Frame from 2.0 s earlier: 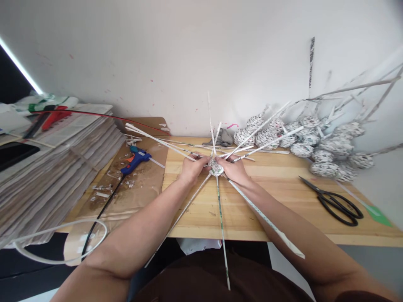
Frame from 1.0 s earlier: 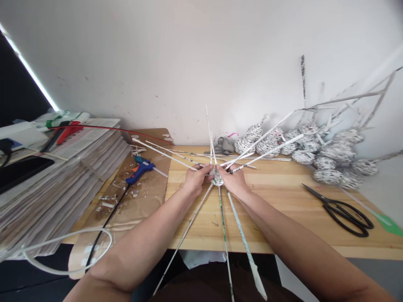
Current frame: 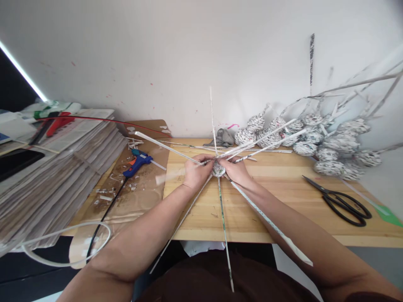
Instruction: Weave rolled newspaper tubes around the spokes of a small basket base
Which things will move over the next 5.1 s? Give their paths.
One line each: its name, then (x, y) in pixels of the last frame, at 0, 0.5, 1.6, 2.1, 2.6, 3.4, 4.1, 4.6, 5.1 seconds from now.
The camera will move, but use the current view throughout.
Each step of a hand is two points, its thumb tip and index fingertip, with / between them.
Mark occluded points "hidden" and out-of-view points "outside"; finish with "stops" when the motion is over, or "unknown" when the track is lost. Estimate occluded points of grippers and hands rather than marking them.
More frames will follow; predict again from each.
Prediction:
woven newspaper basket base with spokes: (219, 169) (217, 169) (216, 170) (215, 172) (212, 168) (207, 158) (213, 163) (219, 169) (223, 165)
left hand: (214, 161)/(216, 158) (216, 161)/(215, 159) (217, 160)/(210, 160) (218, 161)/(212, 162) (213, 157)/(207, 159) (205, 150)/(198, 153) (212, 154)/(205, 157) (219, 160)/(214, 160) (207, 165)/(212, 149)
right hand: (217, 159)/(219, 164) (217, 159)/(218, 162) (216, 161)/(215, 162) (215, 162)/(217, 162) (217, 152)/(218, 156) (207, 177)/(202, 176) (217, 167)/(213, 162) (215, 155)/(216, 159) (219, 153)/(221, 157)

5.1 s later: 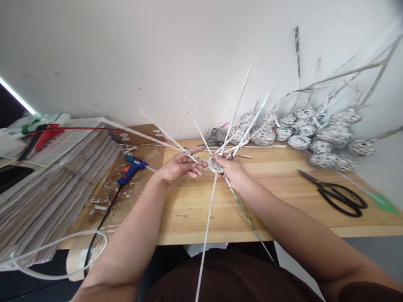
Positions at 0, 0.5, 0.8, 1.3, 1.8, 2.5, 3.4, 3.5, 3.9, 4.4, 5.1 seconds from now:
woven newspaper basket base with spokes: (217, 165) (214, 168) (212, 171) (209, 170) (209, 171) (208, 170) (211, 170) (212, 170) (212, 170) (212, 169) (209, 170)
left hand: (199, 167)/(204, 150) (208, 169)/(210, 163) (212, 162)/(207, 164) (209, 161)/(206, 163) (209, 162)/(205, 164) (208, 162)/(202, 163) (210, 161)/(208, 162) (210, 161)/(209, 162) (209, 162)/(209, 162) (210, 162)/(209, 159) (206, 157)/(202, 160)
right hand: (212, 154)/(214, 158) (209, 157)/(214, 163) (207, 160)/(207, 163) (208, 163)/(209, 164) (209, 164)/(212, 161) (209, 160)/(209, 159) (211, 156)/(214, 162) (212, 156)/(215, 162) (211, 157)/(214, 161) stops

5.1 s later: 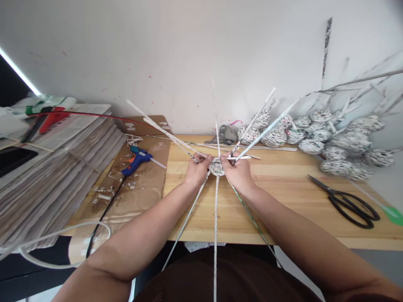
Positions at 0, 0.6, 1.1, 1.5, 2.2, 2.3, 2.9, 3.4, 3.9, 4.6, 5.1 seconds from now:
woven newspaper basket base with spokes: (217, 168) (217, 170) (216, 169) (215, 169) (212, 164) (212, 163) (211, 162) (220, 166) (235, 154) (227, 164) (225, 165)
left hand: (216, 154)/(210, 157) (223, 160)/(216, 158) (220, 157)/(213, 158) (218, 157)/(210, 159) (215, 154)/(207, 157) (214, 153)/(206, 155) (213, 155)/(205, 150) (222, 157)/(214, 151) (227, 167)/(225, 147) (220, 169)/(220, 159) (217, 167)/(218, 156)
right hand: (222, 157)/(221, 158) (219, 159)/(221, 157) (217, 158)/(221, 160) (215, 157)/(220, 161) (220, 156)/(219, 155) (221, 158)/(220, 157) (210, 159)/(210, 161) (219, 152)/(222, 156) (235, 145)/(238, 148) (222, 153)/(226, 157) (221, 155)/(224, 158)

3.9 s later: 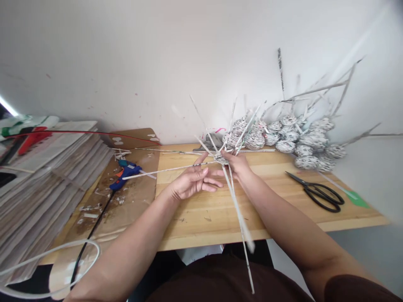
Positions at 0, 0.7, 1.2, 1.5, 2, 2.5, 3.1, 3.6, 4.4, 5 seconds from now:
woven newspaper basket base with spokes: (220, 159) (214, 168) (212, 170) (209, 174) (208, 174) stops
left hand: (212, 170)/(211, 153) (207, 174)/(208, 164) (204, 172)/(205, 162) (207, 168)/(202, 166) (206, 168)/(202, 167) (204, 167)/(200, 167) (205, 168)/(200, 169) (206, 164)/(202, 166) (205, 168)/(204, 168) (205, 164)/(201, 166)
right hand: (219, 150)/(223, 153) (209, 159)/(212, 162) (207, 160)/(211, 163) (204, 164)/(208, 168) (203, 164)/(205, 163) (204, 165)/(205, 168) (202, 165)/(204, 163) (204, 163)/(208, 170) (204, 163)/(208, 169) (207, 162)/(208, 166)

